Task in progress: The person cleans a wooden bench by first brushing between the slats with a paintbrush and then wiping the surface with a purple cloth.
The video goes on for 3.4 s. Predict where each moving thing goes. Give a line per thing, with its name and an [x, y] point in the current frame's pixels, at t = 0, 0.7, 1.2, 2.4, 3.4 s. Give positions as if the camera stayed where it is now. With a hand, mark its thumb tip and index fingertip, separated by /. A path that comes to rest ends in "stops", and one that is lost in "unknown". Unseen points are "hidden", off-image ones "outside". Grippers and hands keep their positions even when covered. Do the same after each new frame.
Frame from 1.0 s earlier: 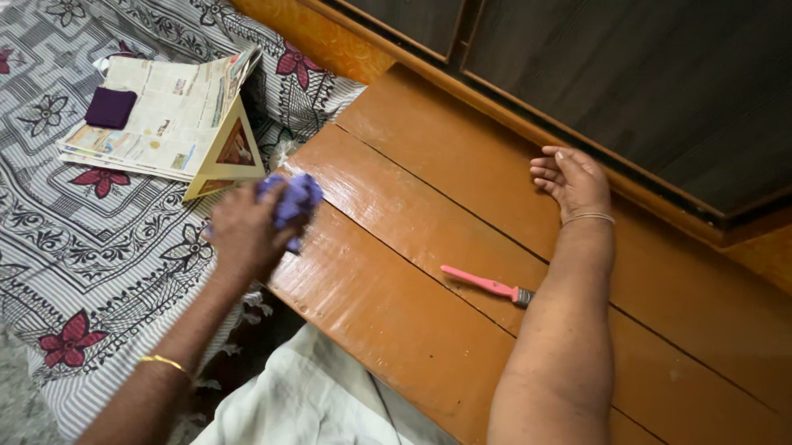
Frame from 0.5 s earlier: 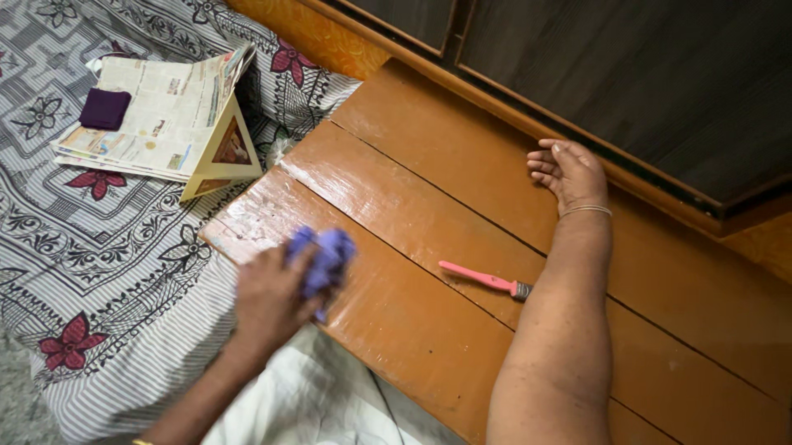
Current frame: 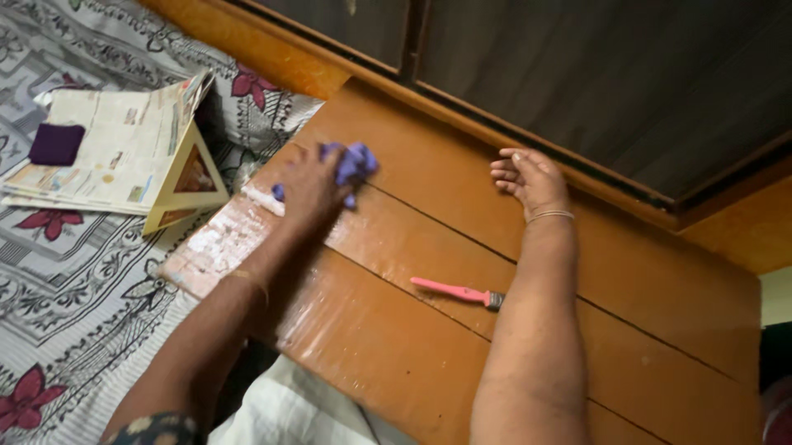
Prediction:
purple cloth: [348, 167] [380, 76] [467, 128] [659, 182] hidden
left hand: [355, 185]/[343, 151] [388, 74]/[361, 56] [470, 149]/[464, 101] [644, 212]/[692, 217] [739, 71]/outside
right hand: [518, 153]/[505, 153] [523, 149]/[510, 149] [523, 151]/[510, 153] [481, 165]/[471, 164] [496, 158]/[486, 160]

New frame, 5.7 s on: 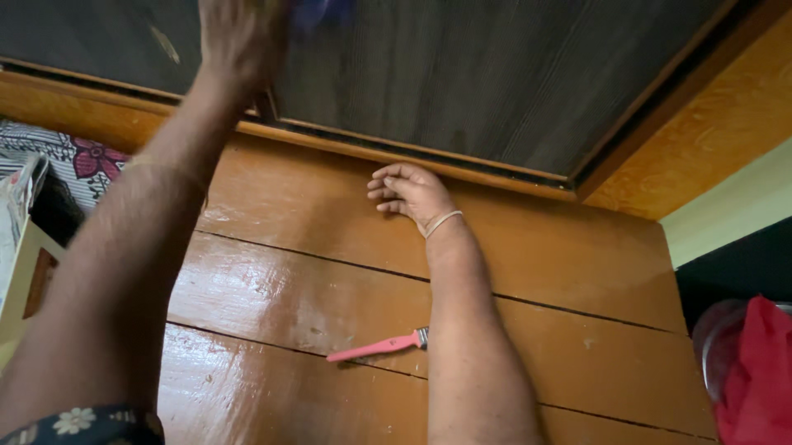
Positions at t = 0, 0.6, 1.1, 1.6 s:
purple cloth: [317, 12] [267, 67] [231, 108] [284, 238]
left hand: [276, 26]/outside [237, 81]/[266, 73] [232, 131]/[230, 101] [259, 256]/[278, 233]

